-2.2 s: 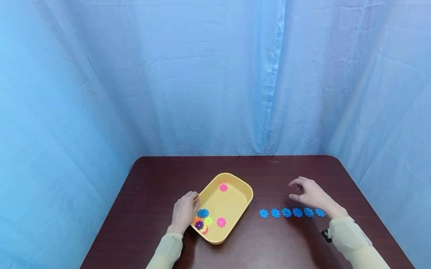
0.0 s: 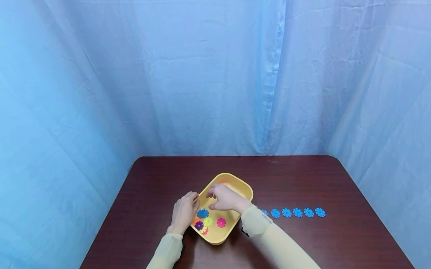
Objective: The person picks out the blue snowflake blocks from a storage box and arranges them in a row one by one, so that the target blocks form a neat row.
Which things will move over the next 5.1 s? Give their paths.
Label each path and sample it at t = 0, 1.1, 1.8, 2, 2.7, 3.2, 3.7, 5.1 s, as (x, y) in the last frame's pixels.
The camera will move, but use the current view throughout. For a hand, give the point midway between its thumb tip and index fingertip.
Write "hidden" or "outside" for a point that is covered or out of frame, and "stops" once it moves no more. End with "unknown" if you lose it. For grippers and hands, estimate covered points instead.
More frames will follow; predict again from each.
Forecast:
blue snowflake block: (203, 214) (202, 213) (203, 213) (207, 210) (217, 199) (227, 194) (239, 189) (280, 185)
right hand: (212, 201) (204, 214) (206, 213) (209, 209) (220, 199) (229, 194) (241, 188) (281, 184)

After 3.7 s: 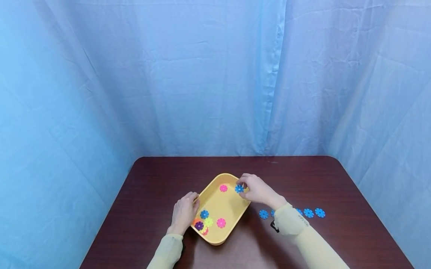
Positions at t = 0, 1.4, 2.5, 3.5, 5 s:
blue snowflake block: (239, 189) (280, 185) (309, 192) (330, 203) (331, 212)
right hand: (241, 189) (281, 184) (310, 191) (331, 203) (333, 209)

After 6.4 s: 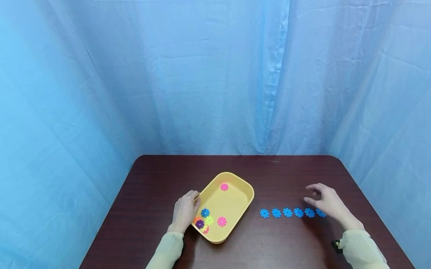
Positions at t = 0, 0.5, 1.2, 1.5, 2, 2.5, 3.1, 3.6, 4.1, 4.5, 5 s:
right hand: (307, 193) (293, 187) (274, 185) (266, 184) (254, 183) (237, 187) (219, 193) (209, 202) (206, 211) stops

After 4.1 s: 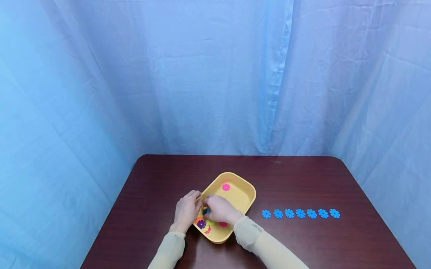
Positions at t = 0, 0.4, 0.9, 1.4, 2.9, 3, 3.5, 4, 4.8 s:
blue snowflake block: (207, 212) (206, 213) (205, 212) (209, 207) (239, 190) (241, 189) (253, 189) (268, 188) (295, 191)
right hand: (208, 211) (208, 213) (210, 213) (212, 207) (238, 189) (241, 188) (252, 188) (267, 186) (294, 189)

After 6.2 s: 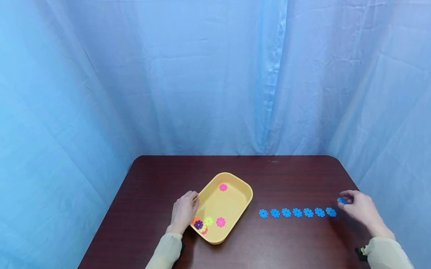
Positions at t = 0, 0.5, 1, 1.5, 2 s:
blue snowflake block: (342, 200) (343, 206) (342, 210) stops
right hand: (340, 198) (342, 203) (341, 207) (342, 208) (341, 205)

